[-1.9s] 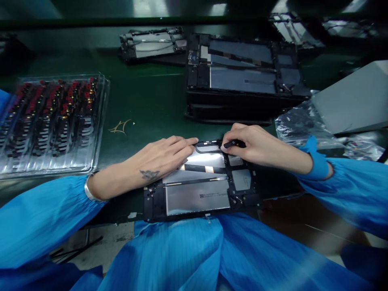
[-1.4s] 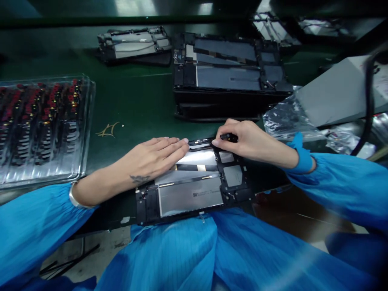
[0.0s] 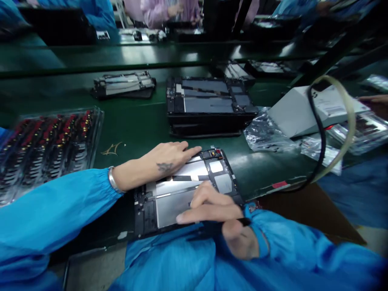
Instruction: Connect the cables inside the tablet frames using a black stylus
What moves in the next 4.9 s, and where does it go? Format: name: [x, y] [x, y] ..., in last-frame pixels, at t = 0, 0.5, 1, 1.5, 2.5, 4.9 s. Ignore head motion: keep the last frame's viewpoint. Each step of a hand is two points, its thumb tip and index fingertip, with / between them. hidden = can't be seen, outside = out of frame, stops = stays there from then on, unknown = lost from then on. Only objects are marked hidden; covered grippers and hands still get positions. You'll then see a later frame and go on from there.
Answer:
black tablet frame with exposed battery: [185, 192] [181, 180] [315, 100] [230, 138] [268, 64] hidden
black tweezer-like stylus: [239, 221] [204, 211] [365, 226] [281, 168] hidden [311, 153]
left hand: [188, 158]/[197, 153] [193, 153]/[189, 148] [188, 145]/[182, 149] [174, 147]/[160, 167] [179, 152]/[171, 139] unknown
right hand: [227, 233]/[181, 223] [190, 232]/[174, 216] [274, 183]/[293, 172] [253, 154]/[245, 139] unknown

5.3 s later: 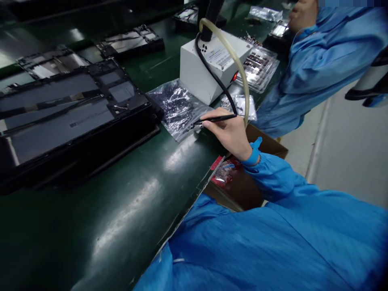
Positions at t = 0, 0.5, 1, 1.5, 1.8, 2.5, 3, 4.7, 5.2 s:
black tweezer-like stylus: [217, 119] [215, 116] [248, 127] [219, 114] [216, 114] [213, 115] [216, 114] [195, 151] [195, 150]
right hand: [203, 121]/[201, 120] [200, 120]/[198, 120] [234, 127]/[228, 126] [206, 118]/[202, 118] [202, 117]/[200, 117] [199, 118]/[198, 118] [202, 118]/[200, 118] [186, 153]/[180, 153] [187, 151]/[180, 148]

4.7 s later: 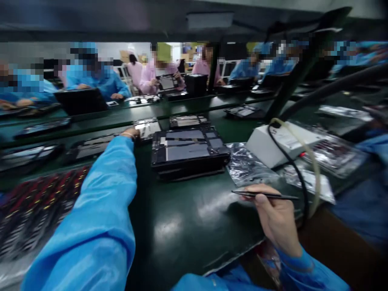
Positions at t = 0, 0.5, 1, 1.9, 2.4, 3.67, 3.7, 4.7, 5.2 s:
black tablet frame with exposed battery: hidden hidden [176, 237] [163, 250] [159, 252] [161, 271] stops
black tweezer-like stylus: [266, 195] [266, 194] [258, 206] [180, 183] [180, 183] [186, 181] [186, 180] [153, 194] [158, 195]
right hand: [257, 193]/[251, 191] [261, 191]/[251, 188] [281, 212]/[246, 194] [168, 191]/[173, 193] [168, 192]/[173, 193] [170, 186]/[173, 182] [170, 186]/[173, 182] [137, 203]/[143, 213] [139, 214]/[148, 213]

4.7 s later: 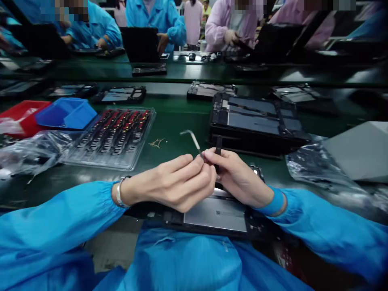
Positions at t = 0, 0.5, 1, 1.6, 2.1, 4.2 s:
black tweezer-like stylus: [219, 148] [220, 151] [217, 162] [220, 148] [228, 142] hidden
thin black flex cable: [193, 139] [196, 143] [205, 154] [201, 149] [206, 144] hidden
left hand: [205, 185]/[213, 174] [213, 193]/[215, 180] [197, 164]/[195, 165] [151, 139]/[164, 132] [213, 154]/[206, 162] [139, 223]/[147, 213]
right hand: [203, 150]/[204, 160] [202, 159]/[205, 163] [203, 162]/[202, 166] [202, 155]/[204, 159] [209, 147]/[206, 145] unknown

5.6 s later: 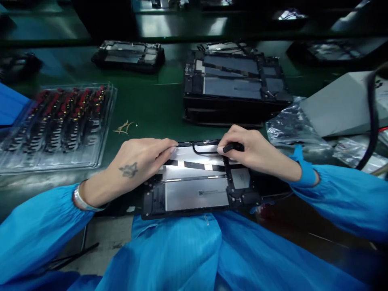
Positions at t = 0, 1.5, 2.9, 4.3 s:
black tablet frame with exposed battery: [197, 178] [198, 182] [189, 180] [323, 93]
black tweezer-like stylus: [232, 147] [235, 141] [300, 234] outside
left hand: [172, 151]/[176, 146] [183, 157]/[196, 151] [202, 147]/[219, 142] [197, 148]/[170, 157]
right hand: [220, 150]/[219, 153] [219, 145]/[224, 148] [277, 229]/[212, 198] [338, 150]/[340, 144]

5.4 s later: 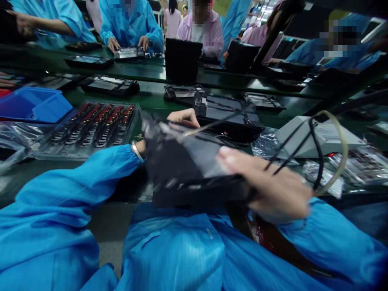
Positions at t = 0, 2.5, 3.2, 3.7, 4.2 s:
black tweezer-like stylus: hidden [329, 169] [312, 167] [309, 163] [305, 164]
right hand: [232, 174]/[225, 158] [313, 163]/[308, 158] [302, 162]/[296, 161] [299, 159]/[294, 158] [295, 161]/[291, 160]

